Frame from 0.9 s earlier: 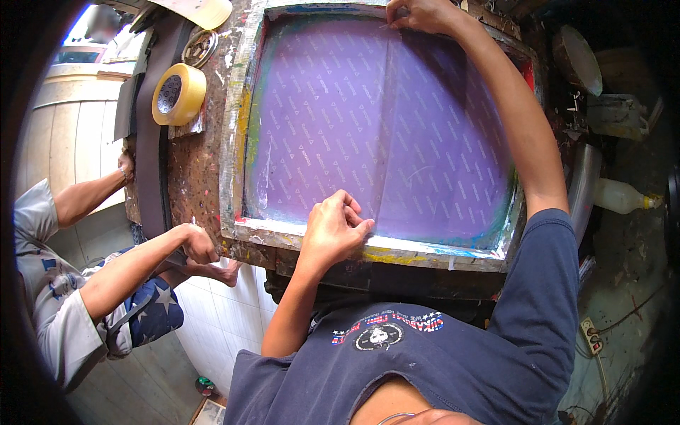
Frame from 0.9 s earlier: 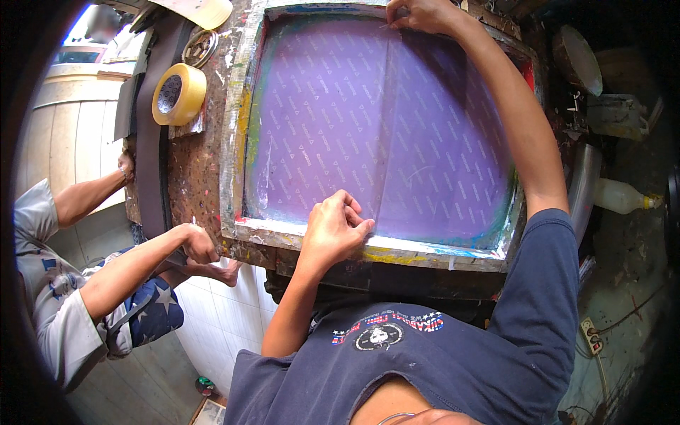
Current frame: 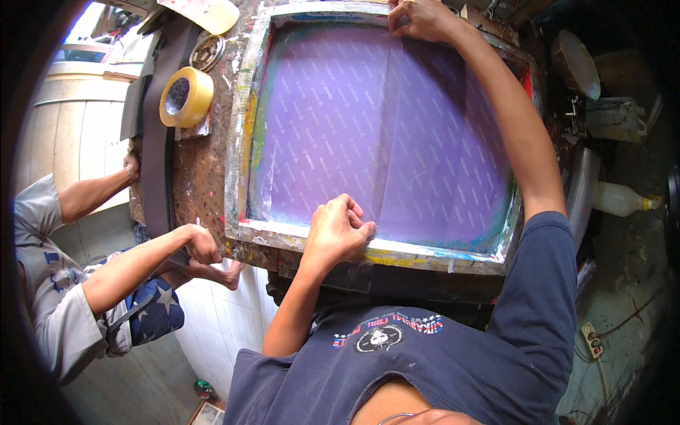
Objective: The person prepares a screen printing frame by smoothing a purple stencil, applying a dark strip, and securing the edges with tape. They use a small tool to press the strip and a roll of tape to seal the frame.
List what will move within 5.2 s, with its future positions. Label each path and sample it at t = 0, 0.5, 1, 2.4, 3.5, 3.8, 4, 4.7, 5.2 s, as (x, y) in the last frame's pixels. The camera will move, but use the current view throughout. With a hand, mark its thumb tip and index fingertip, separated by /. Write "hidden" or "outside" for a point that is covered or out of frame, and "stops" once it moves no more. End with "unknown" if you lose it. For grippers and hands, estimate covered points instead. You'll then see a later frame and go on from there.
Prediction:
yellowish roll of clear tape: (186, 98) (186, 98) (186, 98) (186, 98) (313, 285) (317, 299) (316, 304) (273, 278) (269, 286)
left hand: (370, 226)/(356, 218) (373, 224)/(356, 216) (362, 224)/(341, 217) (365, 214)/(372, 189) (335, 287)/(326, 275) (334, 298)/(328, 287) (333, 305)/(328, 292) (300, 300)/(288, 280) (288, 296)/(271, 271)
right hand: (399, 32)/(394, 28) (401, 31)/(395, 27) (389, 27)/(394, 11) (389, 48)/(390, 34) (336, 282)/(332, 235) (356, 269)/(348, 252) (359, 261)/(348, 252) (319, 259)/(299, 207) (316, 237)/(309, 225)

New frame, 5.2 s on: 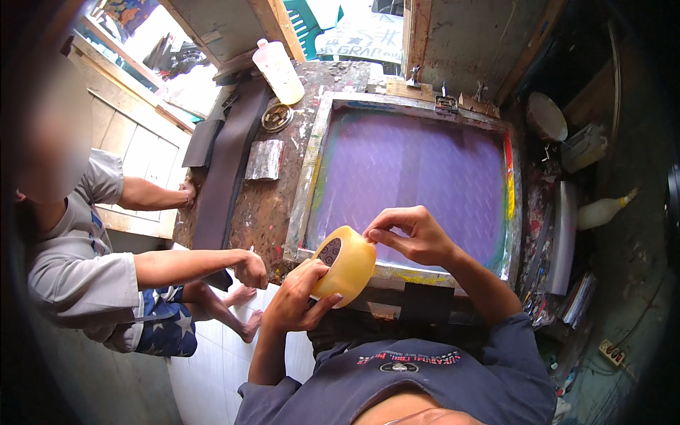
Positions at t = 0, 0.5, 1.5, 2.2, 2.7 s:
yellowish roll of clear tape: (342, 267) (292, 276) (228, 316) (257, 146) (276, 140)
strip of clear tape: hidden (376, 192) (460, 369) (549, 234) (432, 166)
left hand: (341, 298)/(331, 275) (296, 259)/(286, 272) outside/(212, 375) (280, 138)/(264, 143) (450, 226)/(450, 181)
right hand: (372, 243)/(367, 237) (431, 121)/(433, 126) (570, 238)/(572, 242) (581, 191)/(582, 180) (470, 118)/(454, 96)

